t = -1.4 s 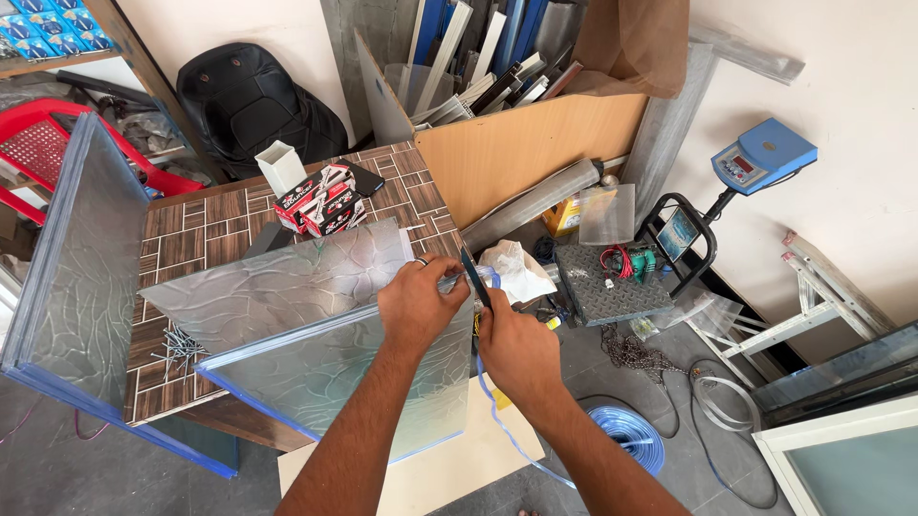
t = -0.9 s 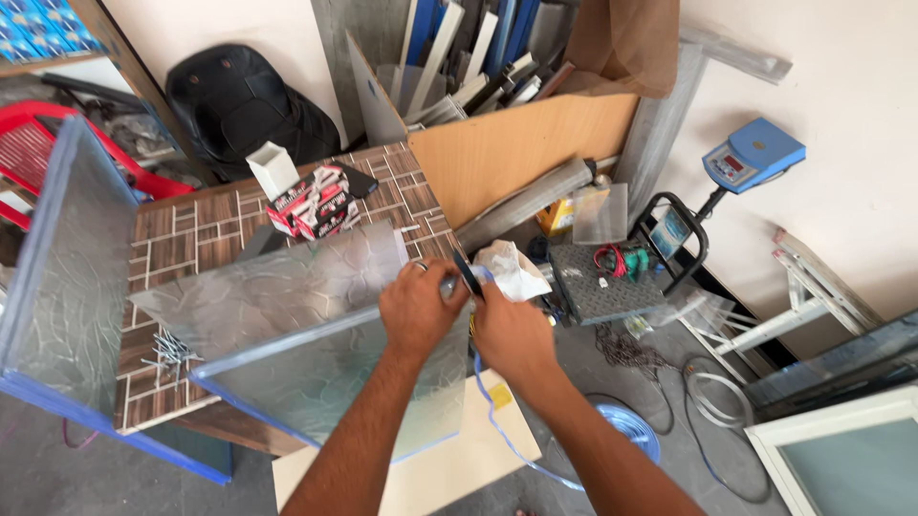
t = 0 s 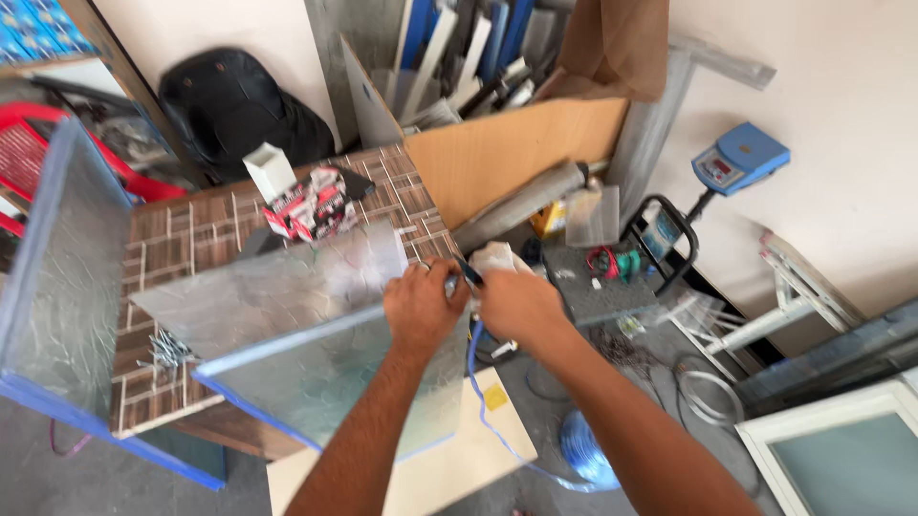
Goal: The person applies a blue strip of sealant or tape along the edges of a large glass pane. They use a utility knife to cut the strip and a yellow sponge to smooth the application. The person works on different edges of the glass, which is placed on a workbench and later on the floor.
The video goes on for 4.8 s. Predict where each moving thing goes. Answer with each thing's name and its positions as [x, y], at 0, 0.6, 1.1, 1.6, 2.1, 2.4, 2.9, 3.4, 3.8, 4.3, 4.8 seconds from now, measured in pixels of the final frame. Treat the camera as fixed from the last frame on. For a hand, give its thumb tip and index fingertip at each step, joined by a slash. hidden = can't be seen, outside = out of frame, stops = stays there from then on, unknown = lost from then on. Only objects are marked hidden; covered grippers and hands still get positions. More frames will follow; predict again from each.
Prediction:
teal and black utility knife: [469, 272] [482, 254] [484, 246] [476, 272] [472, 276] [472, 279] [503, 244] [482, 251] [500, 255] [500, 291] [487, 276]
patterned glass pane with blue edging: [344, 376] [348, 378] [353, 376] [353, 372] [349, 374] [349, 376] [351, 375] [356, 369] stops
blue edging strip: [482, 406] [481, 400] [499, 398] [496, 401] [490, 403] [488, 402] [494, 399] [514, 390] [519, 383] [479, 382] [482, 389]
left hand: [464, 284]/[456, 275] [465, 282]/[454, 273] [466, 281]/[459, 270] [465, 278]/[459, 268] [461, 279]/[457, 269] [461, 280]/[455, 271] [461, 280]/[455, 267] [464, 293]/[452, 270] [460, 297]/[455, 261] stops
right hand: [483, 294]/[493, 295] [496, 273]/[497, 268] [490, 274]/[496, 261] [485, 299]/[493, 291] [482, 298]/[491, 297] [480, 301]/[491, 300] [498, 272]/[492, 265] [485, 273]/[487, 262] [496, 273]/[494, 263] [489, 288]/[487, 280] [474, 289]/[470, 279]

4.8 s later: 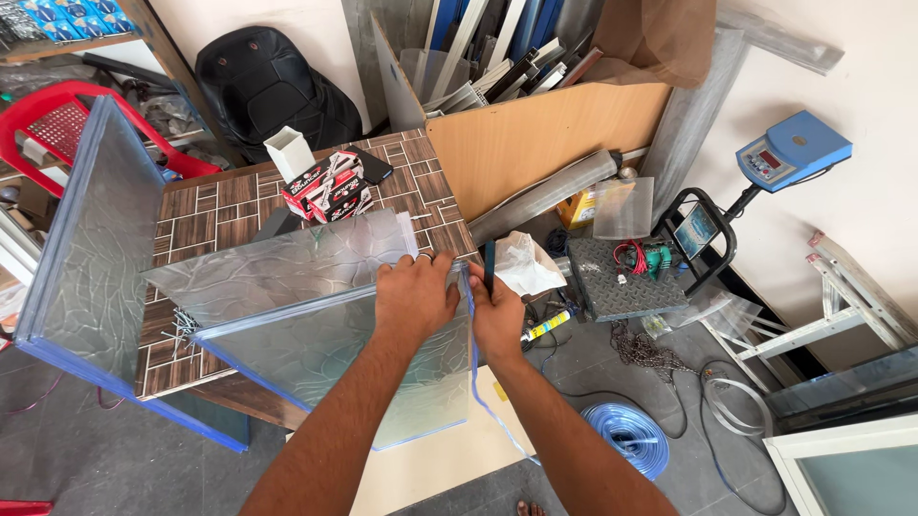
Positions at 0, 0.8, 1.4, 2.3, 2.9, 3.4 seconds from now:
teal and black utility knife: [489, 267] [484, 284] [476, 288] [479, 316] [503, 292] [506, 295]
patterned glass pane with blue edging: [347, 353] [345, 342] [374, 362] [369, 363] [386, 357] [419, 375]
blue edging strip: [475, 384] [476, 384] [477, 393] [476, 400] [496, 406] [523, 417]
left hand: [452, 291]/[446, 255] [459, 274]/[446, 258] [422, 300]/[410, 258] [339, 337]/[323, 327] [357, 335]/[330, 328] [373, 384]/[343, 391]
right hand: [474, 280]/[471, 268] [475, 302]/[468, 295] [459, 310]/[460, 300] [460, 333]/[460, 330] [485, 313]/[485, 307] [493, 317]/[493, 308]

